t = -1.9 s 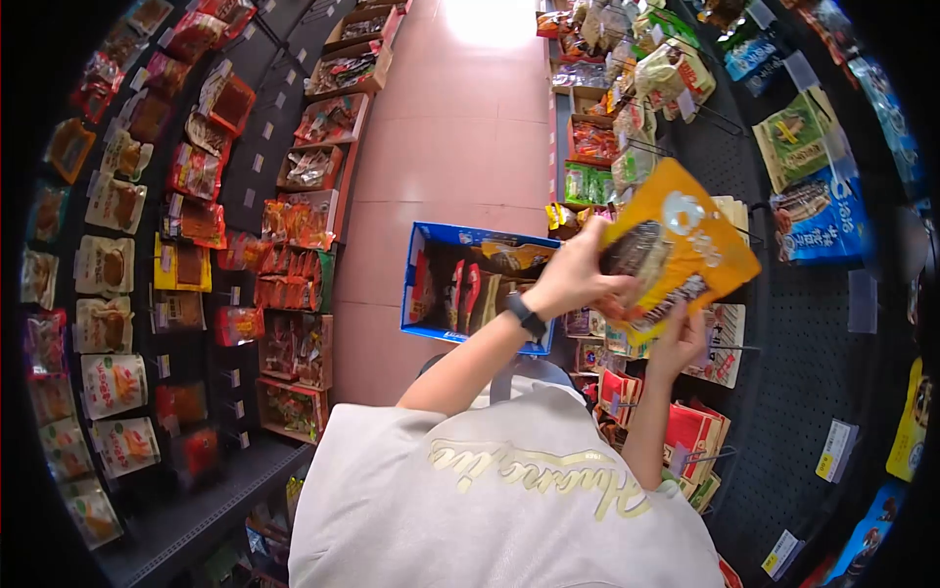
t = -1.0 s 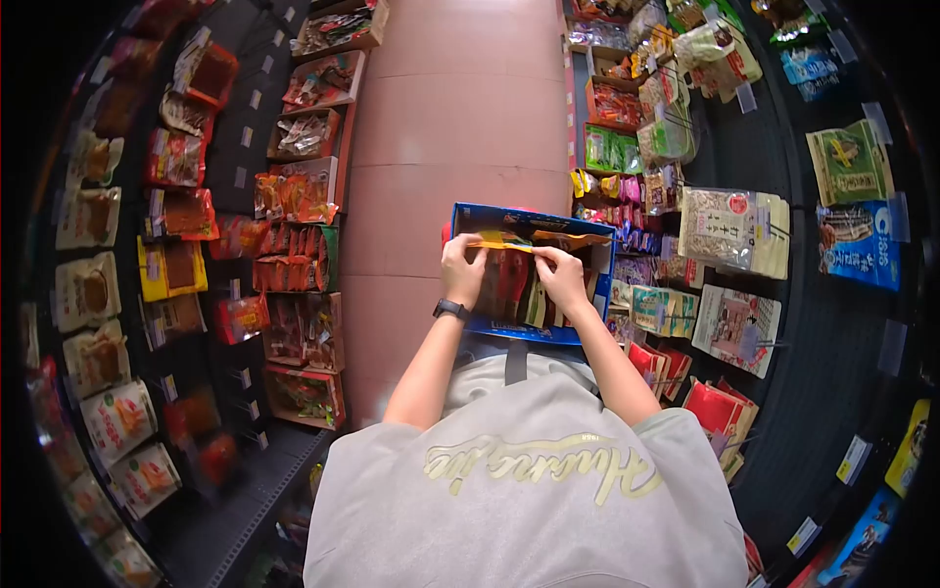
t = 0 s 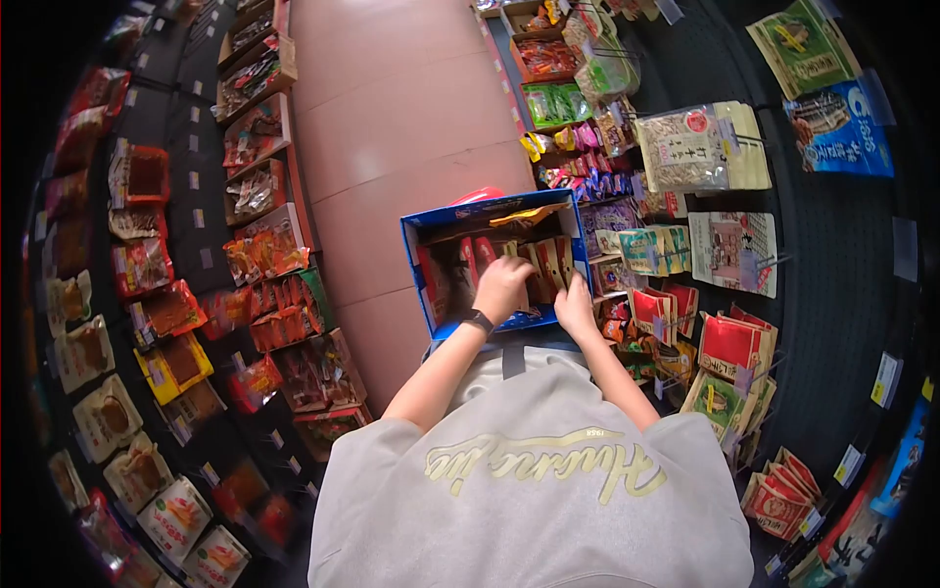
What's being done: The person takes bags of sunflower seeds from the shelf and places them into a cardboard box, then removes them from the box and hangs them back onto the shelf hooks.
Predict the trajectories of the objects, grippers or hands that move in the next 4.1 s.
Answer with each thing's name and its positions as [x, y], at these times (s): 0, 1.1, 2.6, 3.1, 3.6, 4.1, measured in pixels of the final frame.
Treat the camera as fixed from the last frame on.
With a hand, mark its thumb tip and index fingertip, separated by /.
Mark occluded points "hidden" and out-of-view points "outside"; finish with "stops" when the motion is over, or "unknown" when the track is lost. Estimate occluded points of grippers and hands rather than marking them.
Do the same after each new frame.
red and tan sunflower seed bag: [558, 265] [561, 289] [772, 505] [796, 503] stops
left hand: [522, 279]/[533, 271] [567, 269]/[568, 267] [784, 503]/[789, 496] [806, 500]/[813, 496] [808, 506]/[813, 502] [812, 510]/[815, 504]
right hand: [563, 290]/[572, 269] [576, 289]/[575, 287] [780, 516]/[780, 512] [802, 515]/[799, 513] [804, 516]/[806, 513] [806, 517]/[808, 512]

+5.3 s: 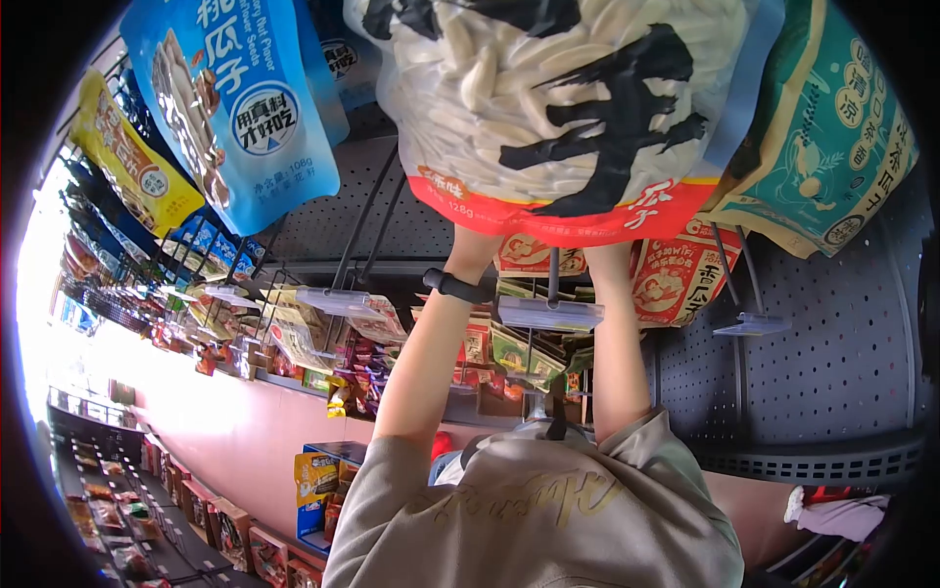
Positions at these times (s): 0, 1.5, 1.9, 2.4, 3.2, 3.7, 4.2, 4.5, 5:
red and tan sunflower seed bag: [540, 251] [543, 232] stops
red and tan sunflower seed bag: hidden hidden hidden hidden hidden [317, 476] [308, 453] [394, 425] [546, 350]
left hand: [518, 212]/[513, 189] [337, 479]/[330, 470] [341, 476]/[343, 475] [308, 487]/[309, 488] [336, 478]/[339, 480] [299, 484]/[301, 480] [267, 460]/[256, 435] [361, 421]/[359, 414] [528, 320]/[525, 315]
right hand: [575, 203]/[587, 191] [351, 481]/[342, 465] [362, 476]/[362, 474] [327, 481]/[326, 480] [365, 477]/[367, 475] [322, 481]/[323, 478] [307, 439]/[312, 438] [398, 412]/[404, 409] [567, 327]/[583, 315]

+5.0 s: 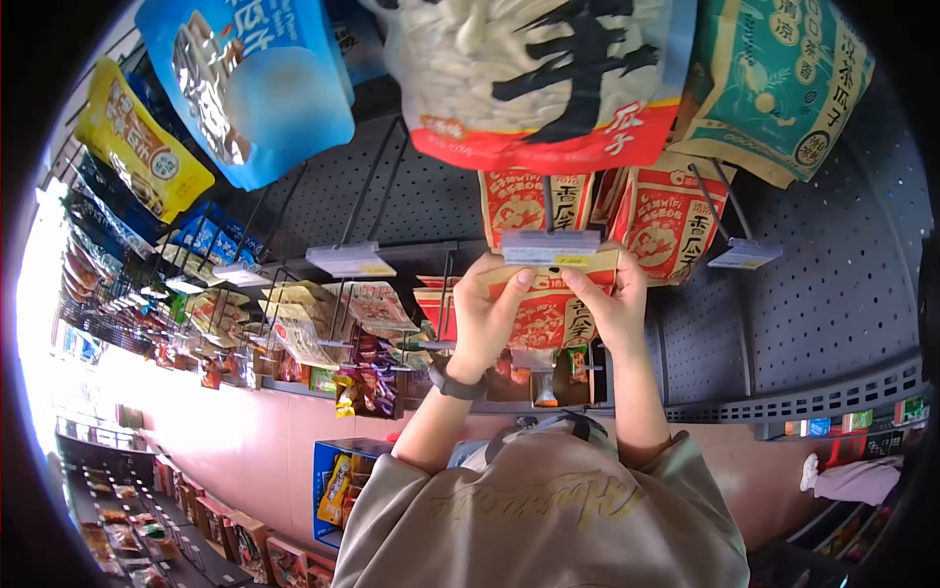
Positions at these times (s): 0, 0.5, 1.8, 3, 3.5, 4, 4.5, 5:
red and tan sunflower seed bag: [548, 306] [536, 268] [537, 213] stops
red and tan sunflower seed bag: hidden hidden hidden hidden [358, 481] [314, 478] [384, 415] [515, 326]
left hand: [527, 270]/[525, 268] [522, 238]/[514, 236] [454, 310]/[443, 284] [352, 485]/[353, 484] [333, 498]/[335, 496] [279, 490]/[277, 488] [327, 409]/[333, 403] [470, 292]/[477, 286]
right hand: [565, 272]/[580, 261] [567, 232]/[583, 223] [506, 345]/[513, 328] [386, 474]/[391, 475] [355, 479]/[354, 477] [295, 465]/[301, 462] [375, 388]/[377, 384] [540, 295]/[537, 283]

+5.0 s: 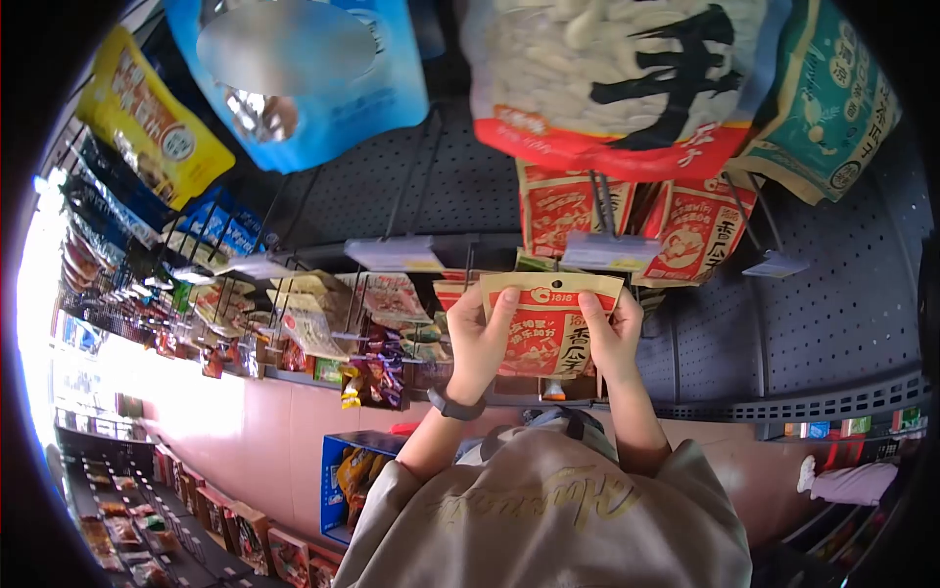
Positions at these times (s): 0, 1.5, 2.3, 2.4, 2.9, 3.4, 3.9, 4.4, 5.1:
red and tan sunflower seed bag: [548, 323] [579, 235] stops
green and tan sunflower seed bag: hidden hidden hidden hidden hidden [382, 496] [376, 487] [329, 475] [438, 345]
left hand: [513, 290]/[518, 283] [559, 199]/[555, 187] [522, 248]/[485, 210] [497, 290]/[468, 257] [420, 445]/[416, 442] [372, 507]/[365, 500] [353, 492]/[353, 495] [293, 490]/[290, 484] [368, 316]/[385, 314]
right hand: [583, 295]/[578, 283] [622, 195]/[618, 180] [586, 241]/[640, 218] [576, 284]/[612, 267] [386, 461]/[375, 454] [383, 501]/[383, 493] [370, 483]/[369, 482] [302, 459]/[311, 460] [435, 311]/[438, 299]

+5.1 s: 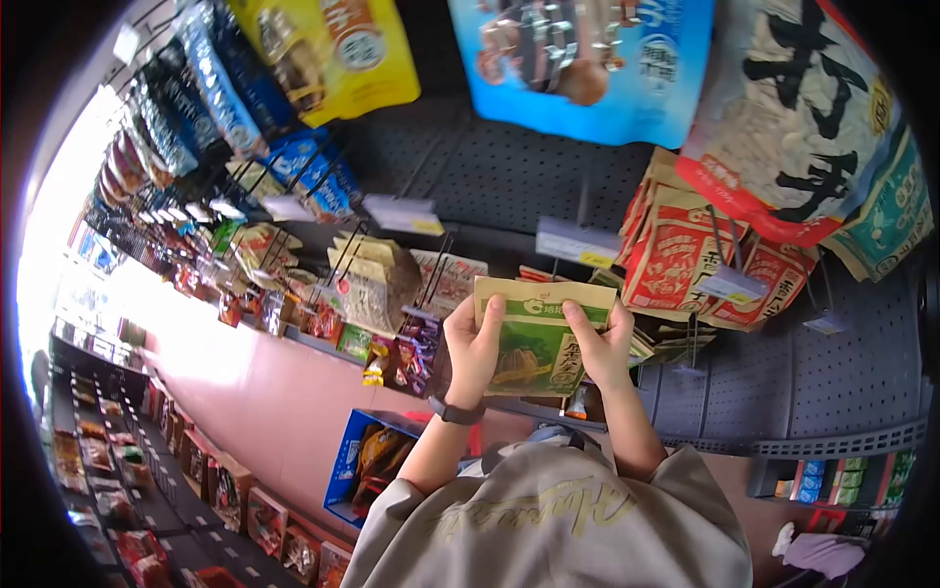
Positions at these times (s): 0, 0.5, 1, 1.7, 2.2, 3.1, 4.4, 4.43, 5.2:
green and tan sunflower seed bag: [539, 338] [566, 278] [564, 268] [560, 251] [568, 229] [574, 221] stops
red and white sunflower seed bag with black characters: hidden hidden hidden hidden hidden hidden [384, 486] [383, 485] [325, 464]
left hand: [496, 296]/[508, 297] [529, 239]/[533, 246] [523, 227]/[528, 244] [531, 207]/[531, 218] [524, 161]/[535, 175] [405, 441]/[395, 433] [364, 490]/[364, 491] [362, 490]/[362, 492] [298, 463]/[297, 455]
right hand: [569, 305]/[569, 294] [611, 257]/[616, 258] [607, 251]/[615, 247] [600, 227]/[607, 219] [610, 192]/[620, 182] [503, 382]/[496, 372] [391, 480]/[395, 480] [389, 479]/[392, 478] [313, 439]/[320, 438]

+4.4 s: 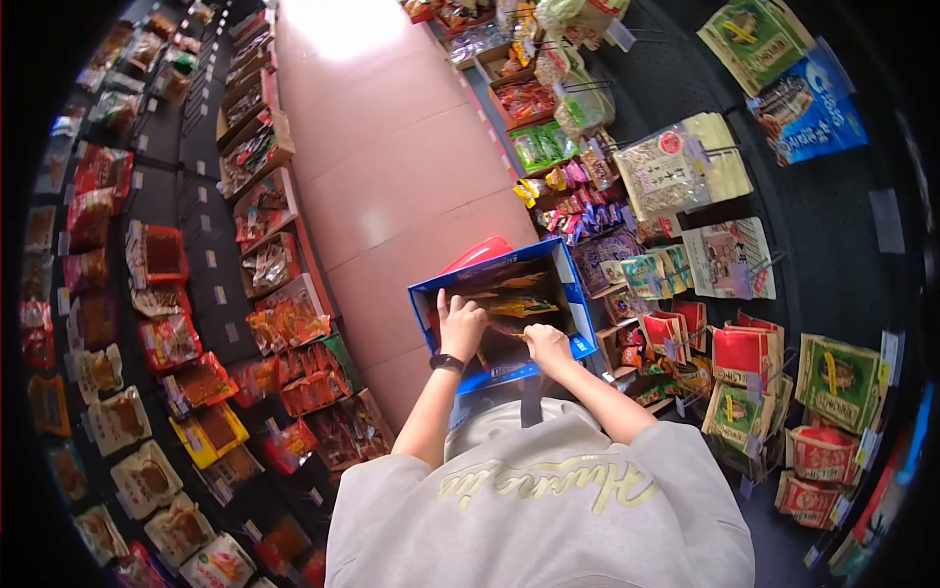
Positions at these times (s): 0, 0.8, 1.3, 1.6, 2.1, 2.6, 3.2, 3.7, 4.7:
red and white sunflower seed bag with black characters: [504, 331] [611, 341] [770, 330] [813, 340] [836, 340] [833, 345] [842, 327] [846, 312] [847, 303]
left hand: [485, 320]/[482, 321] [597, 318]/[602, 305] [800, 306]/[800, 295] [844, 321]/[844, 313] [868, 320]/[869, 316] [870, 316]/[867, 313] [887, 303]/[880, 298] [885, 294]/[882, 288] [568, 339]/[564, 330]
right hand: [527, 337]/[527, 338] [688, 341]/[686, 343] [812, 346]/[809, 336] [844, 364]/[845, 358] [864, 371]/[863, 368] [863, 374]/[865, 368] [876, 351]/[867, 350] [881, 340]/[869, 341] [615, 359]/[612, 341]

